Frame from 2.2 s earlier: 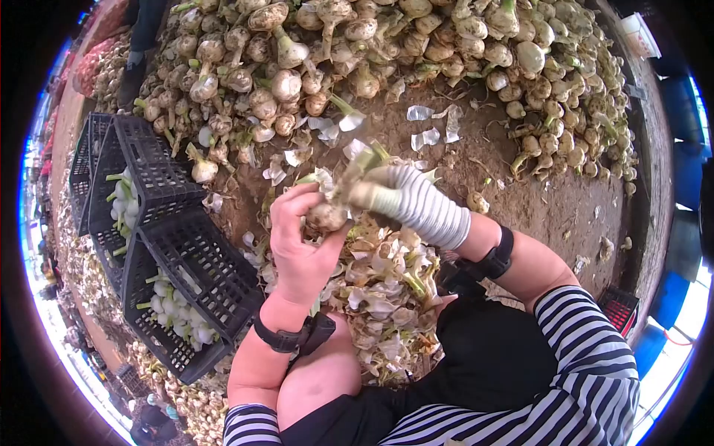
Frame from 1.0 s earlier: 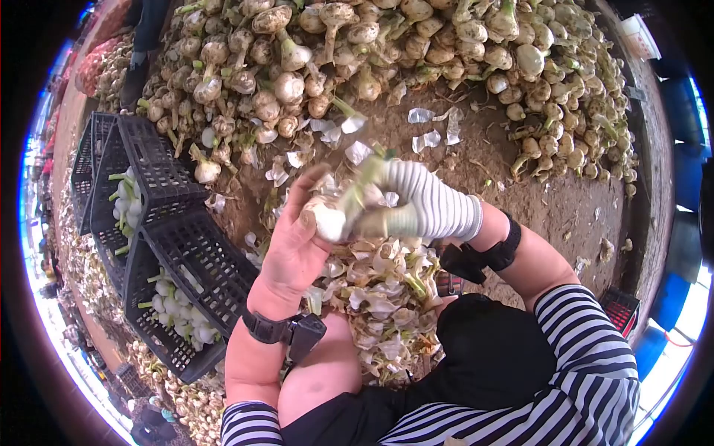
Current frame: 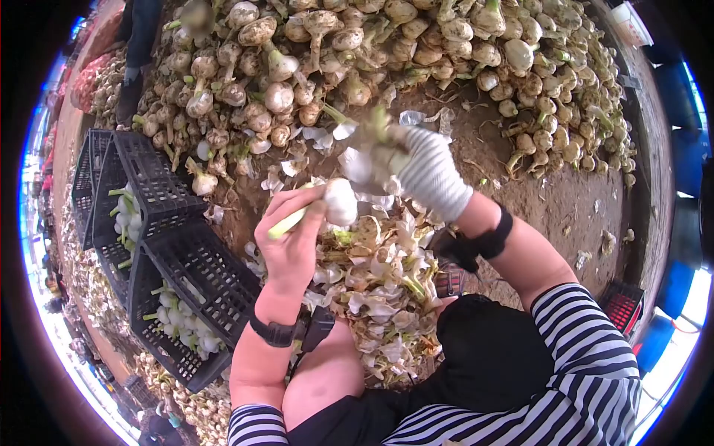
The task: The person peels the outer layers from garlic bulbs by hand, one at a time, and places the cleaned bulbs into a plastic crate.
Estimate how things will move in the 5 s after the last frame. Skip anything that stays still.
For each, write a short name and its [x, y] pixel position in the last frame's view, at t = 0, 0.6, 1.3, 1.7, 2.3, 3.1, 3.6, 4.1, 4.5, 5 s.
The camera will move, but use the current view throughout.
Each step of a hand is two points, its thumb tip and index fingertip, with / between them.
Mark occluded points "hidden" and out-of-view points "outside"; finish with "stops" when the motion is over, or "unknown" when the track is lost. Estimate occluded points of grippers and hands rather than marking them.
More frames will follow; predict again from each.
garlic bulb with green stem: [339, 202] [334, 203] [287, 187] [308, 198] [149, 311] hidden hidden hidden hidden hidden
garlic bulb with short green stem: [471, 204] [471, 204] hidden hidden [469, 195] [333, 222] [334, 220] [326, 200] [330, 199] [318, 195]
left hand: [319, 206]/[316, 189] [322, 215]/[319, 192] [262, 198]/[271, 180] [289, 204]/[296, 188] [151, 270]/[177, 218] [343, 238]/[329, 197] [352, 229]/[333, 195] [316, 200]/[321, 185] [319, 211]/[306, 182] [313, 216]/[296, 202]
right hand: [375, 159]/[372, 152] [363, 194]/[362, 180] [397, 169]/[385, 181] [344, 147]/[335, 134] [463, 204]/[468, 181] [350, 197]/[331, 153] [351, 211]/[316, 193] [333, 180]/[322, 166] [347, 177]/[342, 175] [348, 183]/[347, 157]

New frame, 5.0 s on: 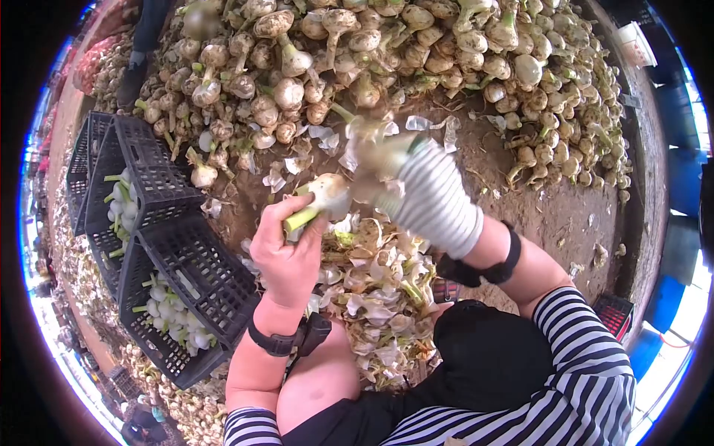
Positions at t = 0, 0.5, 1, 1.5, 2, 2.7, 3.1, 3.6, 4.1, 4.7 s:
garlic bulb with short green stem: [330, 194] [330, 200] [330, 204] [316, 199] [91, 317] hidden hidden hidden hidden hidden
left hand: [324, 216]/[309, 200] [322, 221]/[311, 210] [331, 228]/[326, 222] [284, 210]/[289, 199] [129, 315]/[132, 232] [360, 231]/[332, 189] [339, 238]/[327, 198] [349, 237]/[337, 206] [334, 232]/[337, 208] [360, 244]/[332, 196]
right hand: [362, 184]/[364, 158] [371, 174]/[384, 165] [355, 206]/[364, 187] [365, 183]/[356, 157] [451, 78]/[449, 57] [366, 174]/[362, 124] [360, 209]/[328, 181] [345, 221]/[320, 192] [359, 231]/[318, 205] [347, 212]/[341, 222]

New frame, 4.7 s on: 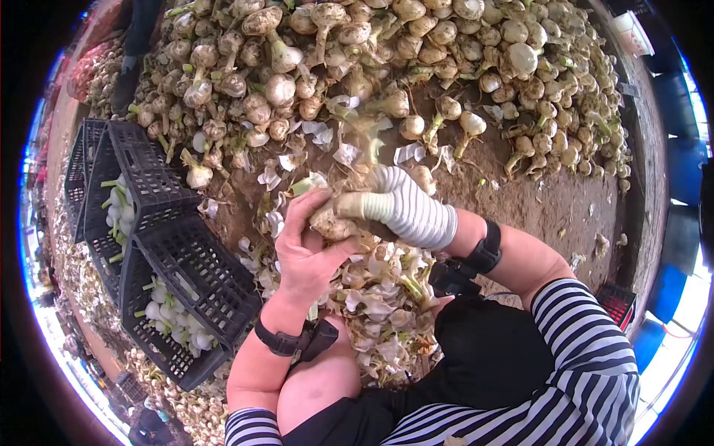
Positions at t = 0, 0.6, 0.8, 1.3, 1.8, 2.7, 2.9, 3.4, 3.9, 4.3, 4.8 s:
garlic bulb with long pale stem: [334, 221] [332, 212] [327, 195] [321, 209] [328, 216] [309, 215] [305, 210] [294, 200] [319, 202] [302, 202] [305, 208]
left hand: [355, 240]/[323, 192] [346, 219]/[306, 170] [311, 194]/[329, 178] [285, 179]/[326, 186] [328, 233]/[322, 193] [308, 229]/[297, 180] [288, 212]/[292, 182] [269, 207]/[279, 188] [309, 221]/[304, 201] [275, 203]/[288, 175] [279, 217]/[285, 183]
right hand: [339, 208]/[334, 219] [348, 191]/[335, 193] [350, 177]/[341, 175] [343, 197]/[338, 181] [351, 210]/[342, 194] [325, 197]/[325, 187] [328, 214]/[319, 195] [379, 132]/[370, 124] [334, 172]/[331, 173] [332, 203]/[329, 184] [334, 190]/[333, 183]

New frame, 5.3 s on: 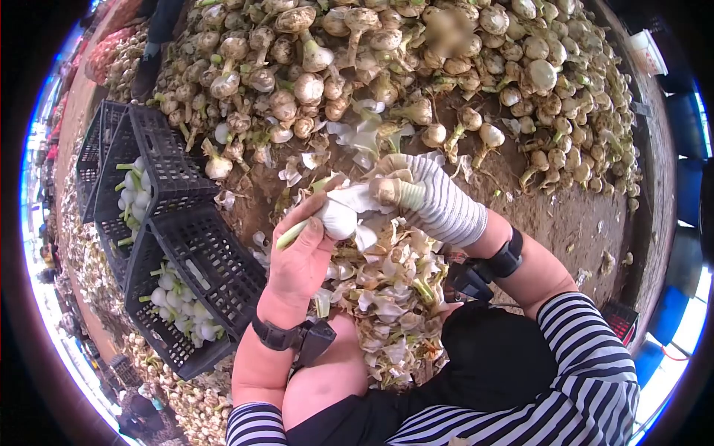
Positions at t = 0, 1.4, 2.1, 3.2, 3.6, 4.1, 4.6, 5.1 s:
garlic bulb with long pale stem: [336, 216] [153, 279] hidden hidden hidden hidden hidden hidden
garlic bulb with thick green stem: [433, 135] [432, 116] [369, 218] [369, 207] [362, 194] [363, 198] [344, 208] [331, 214]
left hand: [315, 222]/[318, 186] [160, 289]/[127, 272] [386, 243]/[358, 186] [379, 221]/[360, 183] [384, 212]/[346, 175] [352, 207]/[337, 176] [336, 222]/[330, 179] [305, 187]/[337, 174]
right hand: [371, 189]/[364, 186] [413, 171]/[406, 131] [368, 210]/[365, 166] [389, 210]/[361, 180] [387, 172]/[370, 154] [377, 183]/[374, 175] [387, 175]/[370, 174] [373, 169]/[404, 92]

